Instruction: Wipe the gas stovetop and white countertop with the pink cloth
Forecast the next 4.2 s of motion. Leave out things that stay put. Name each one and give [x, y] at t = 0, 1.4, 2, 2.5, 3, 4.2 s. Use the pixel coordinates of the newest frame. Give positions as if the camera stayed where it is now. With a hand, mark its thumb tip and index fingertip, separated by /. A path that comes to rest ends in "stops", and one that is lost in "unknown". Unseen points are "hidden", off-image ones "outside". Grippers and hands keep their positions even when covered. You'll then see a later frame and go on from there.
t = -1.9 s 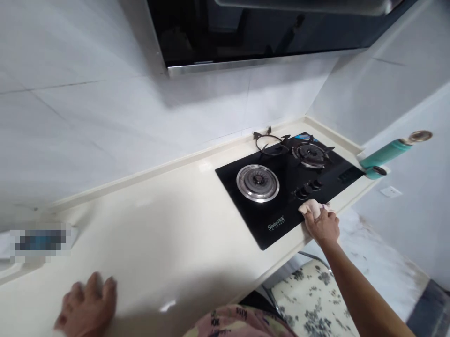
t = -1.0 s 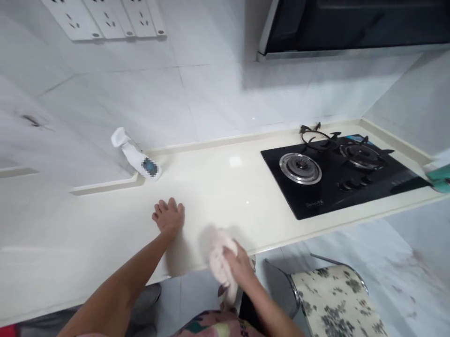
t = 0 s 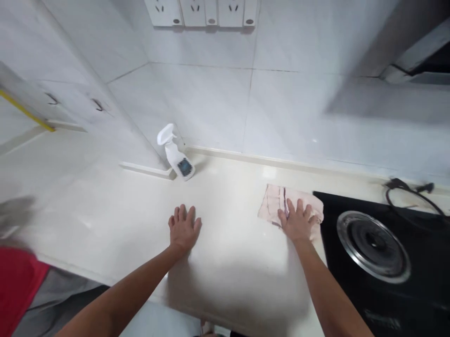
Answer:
pink cloth: [289, 208] [215, 194] [290, 199] [255, 249] [252, 248] [125, 250]
left hand: [198, 219]/[192, 208] [196, 222]/[192, 213] [196, 219]/[191, 209] [196, 218]/[191, 209] [279, 262]/[277, 240] [150, 228]/[130, 226]
right hand: [281, 210]/[289, 201] [209, 204]/[208, 191] [283, 203]/[287, 194] [248, 256]/[247, 239] [310, 237]/[313, 225] [309, 241]/[308, 227]

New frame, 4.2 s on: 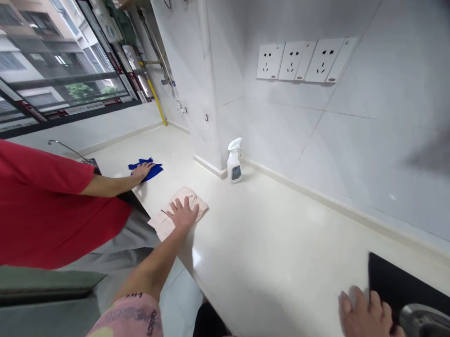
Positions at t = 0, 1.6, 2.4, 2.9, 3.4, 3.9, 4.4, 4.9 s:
pink cloth: [179, 212] [212, 268] [203, 217] [298, 232] [249, 239] [260, 251] [263, 263] [253, 255]
left hand: [198, 204]/[187, 197] [226, 280]/[223, 255] [220, 214]/[211, 203] [320, 247]/[313, 226] [263, 253]/[263, 233] [278, 272]/[276, 245] [214, 220]/[212, 209] [213, 219]/[210, 209]

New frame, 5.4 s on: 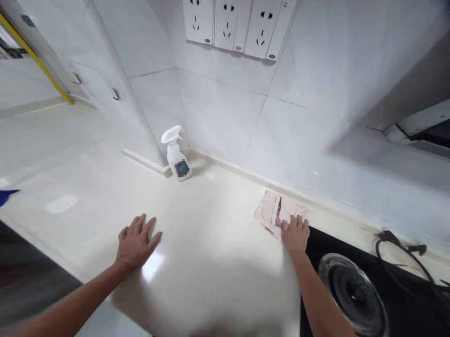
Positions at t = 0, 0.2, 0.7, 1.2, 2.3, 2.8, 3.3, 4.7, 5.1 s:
pink cloth: [281, 215] [268, 232] [286, 229] [329, 241] [298, 242] [271, 250] [280, 279] [276, 307] [188, 268]
right hand: [285, 221]/[292, 215] [264, 241]/[279, 232] [300, 246]/[304, 240] [321, 232]/[330, 231] [290, 244]/[298, 237] [257, 265]/[269, 250] [266, 282]/[275, 269] [263, 317]/[278, 302] [162, 295]/[180, 273]

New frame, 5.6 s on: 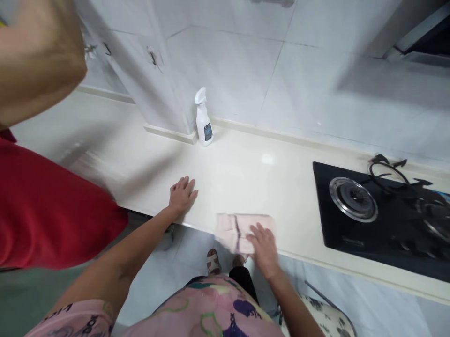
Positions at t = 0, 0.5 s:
pink cloth: [245, 233] [271, 241]
right hand: [251, 250]/[246, 237] [275, 258]/[269, 244]

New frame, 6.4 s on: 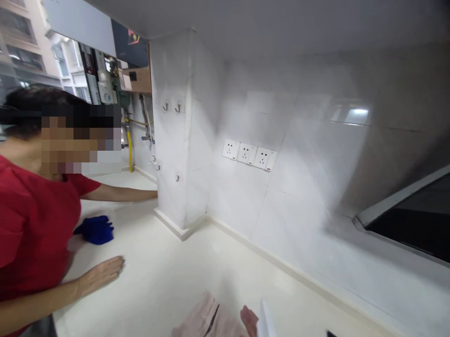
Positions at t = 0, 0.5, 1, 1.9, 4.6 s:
white spray bottle: [266, 323] [276, 309] [288, 294] [278, 259] hidden

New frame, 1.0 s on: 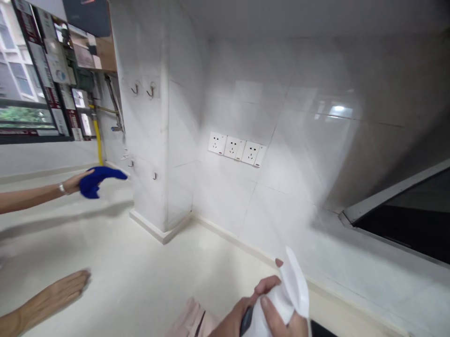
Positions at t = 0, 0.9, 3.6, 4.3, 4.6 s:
white spray bottle: [278, 301] [268, 265] hidden outside outside
left hand: outside/[266, 308] [265, 321]/[264, 273] unknown

